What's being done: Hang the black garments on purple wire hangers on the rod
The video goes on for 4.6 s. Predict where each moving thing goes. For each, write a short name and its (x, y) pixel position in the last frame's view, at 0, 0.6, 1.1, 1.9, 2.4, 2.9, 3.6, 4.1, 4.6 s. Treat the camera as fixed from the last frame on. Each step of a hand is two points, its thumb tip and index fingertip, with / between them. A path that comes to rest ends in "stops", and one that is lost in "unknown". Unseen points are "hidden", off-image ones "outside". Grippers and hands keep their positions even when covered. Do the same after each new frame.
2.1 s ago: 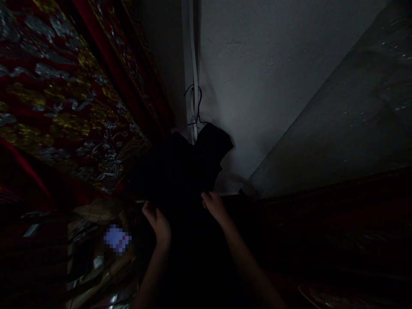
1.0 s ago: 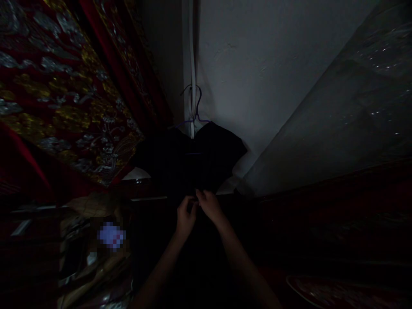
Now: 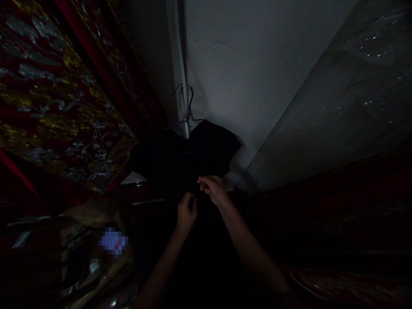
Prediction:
black short-sleeved garment: (190, 202) (190, 207) (188, 208) (204, 234) (198, 230) (191, 225) (193, 227) (206, 216) (207, 212)
purple wire hanger: (188, 123) (188, 123) (188, 123) (188, 123) (188, 123) (188, 123) (197, 134) (195, 128) (195, 128)
left hand: (196, 199)/(196, 200) (189, 153)/(191, 150) unknown
right hand: (198, 174)/(198, 180) (193, 150)/(193, 157) (189, 182)/(191, 189) (204, 167)/(200, 169) (203, 153)/(206, 159) (214, 153)/(222, 162) (206, 161)/(203, 164) (250, 142)/(251, 128) (244, 135)/(244, 132)

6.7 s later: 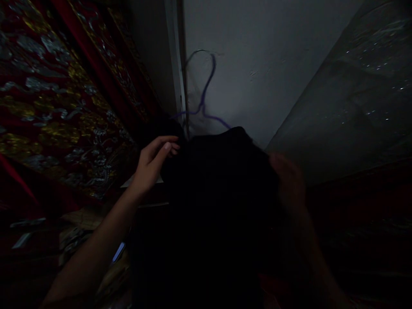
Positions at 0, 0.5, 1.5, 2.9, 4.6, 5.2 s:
black short-sleeved garment: (212, 215) (174, 236) (193, 211) (188, 219) (186, 211) (188, 246)
purple wire hanger: (202, 120) (152, 189) (182, 134) stops
left hand: (169, 142)/(176, 138) (154, 196)/(156, 198) (188, 198)/(188, 196) (178, 172)/(177, 159) (143, 187)/(142, 191) (186, 193)/(185, 183)

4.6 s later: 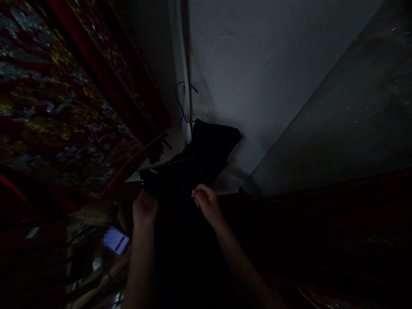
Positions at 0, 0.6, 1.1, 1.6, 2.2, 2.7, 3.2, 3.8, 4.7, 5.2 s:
black short-sleeved garment: (190, 210) (192, 249) (187, 235) (190, 237) (194, 228) (215, 217) (207, 214) (180, 236) (206, 205) (200, 210)
purple wire hanger: (184, 130) (184, 130) (184, 130) (184, 130) (191, 134) (193, 129) (186, 126) (156, 186) (216, 117) (193, 130)
left hand: (145, 185)/(144, 190) (190, 193)/(189, 182) (162, 204)/(163, 206) (155, 184)/(151, 191) (156, 146)/(163, 141) (167, 140)/(166, 129) (164, 137)/(161, 136) (187, 158)/(189, 160) (157, 154)/(168, 154) (168, 190)/(161, 185)
right hand: (194, 190)/(195, 197) (194, 196)/(191, 202) (203, 153)/(202, 156) (210, 157)/(216, 165) (231, 149)/(232, 132) (252, 126)/(248, 128) (271, 121)/(243, 129) (194, 181)/(200, 148) (269, 139)/(264, 142) (266, 168)/(269, 166)

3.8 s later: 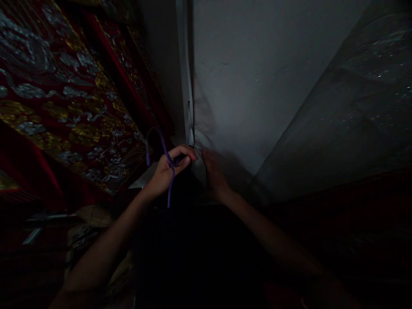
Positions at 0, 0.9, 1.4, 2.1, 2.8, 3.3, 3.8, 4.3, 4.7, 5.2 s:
black short-sleeved garment: (183, 227) (207, 204) (201, 210) (190, 211) (195, 213) (196, 208) (189, 213) (197, 244) (209, 241) (200, 231)
purple wire hanger: (173, 170) (215, 126) (197, 136) stops
left hand: (192, 158)/(193, 161) (164, 157)/(174, 158) (172, 192)/(166, 188) (177, 206)/(169, 199) (196, 194)/(197, 192) (191, 154)/(191, 155) (147, 184)/(148, 187) (196, 193)/(197, 195) (193, 220)/(194, 222) (162, 187)/(162, 190)
right hand: (196, 183)/(202, 153) (262, 147)/(259, 150) (260, 172)/(263, 171) (197, 201)/(197, 218) (194, 160)/(191, 173) (193, 166)/(193, 178) (198, 202)/(199, 218) (191, 211)/(191, 198) (211, 172)/(203, 169) (231, 159)/(233, 165)

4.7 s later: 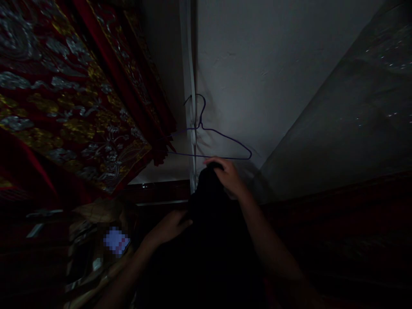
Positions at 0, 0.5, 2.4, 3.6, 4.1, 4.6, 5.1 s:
black short-sleeved garment: (209, 240) (200, 231) (206, 216) (179, 223) (193, 201) (198, 210) (200, 210)
purple wire hanger: (202, 140) (202, 140) (198, 137) (161, 162) (190, 117) (191, 135) (191, 135)
left hand: (193, 219)/(194, 220) (161, 185)/(162, 188) (161, 147)/(162, 145) (164, 166)/(165, 174) (160, 139)/(161, 133) (187, 188)/(181, 179) (181, 172)/(174, 168)
right hand: (212, 170)/(204, 167) (233, 157)/(235, 163) (251, 146)/(241, 153) (216, 163)/(216, 156) (243, 121)/(240, 127) (242, 147)/(240, 153) (241, 151)/(239, 157)

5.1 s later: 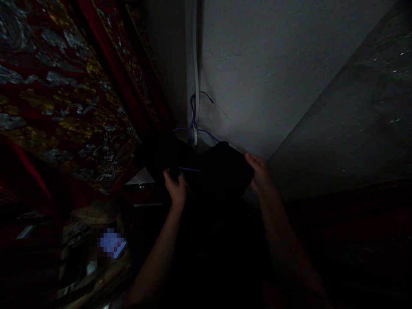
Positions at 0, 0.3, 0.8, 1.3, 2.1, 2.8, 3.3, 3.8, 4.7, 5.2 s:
black short-sleeved garment: (201, 215) (198, 214) (194, 210) (195, 210) (195, 223) (191, 216) (196, 238) (207, 235) (196, 234) (208, 220)
left hand: (181, 174)/(174, 170) (180, 206)/(174, 194) (194, 212)/(191, 198) (195, 220)/(194, 212) (193, 171)/(194, 163) unknown
right hand: (244, 154)/(241, 160) (246, 151)/(244, 155) (197, 210)/(197, 219) (195, 213)/(196, 224) (204, 161)/(205, 172) (198, 191)/(200, 202) (198, 201)/(200, 195) (209, 173)/(201, 167) (225, 159)/(221, 153) (240, 144)/(241, 151)

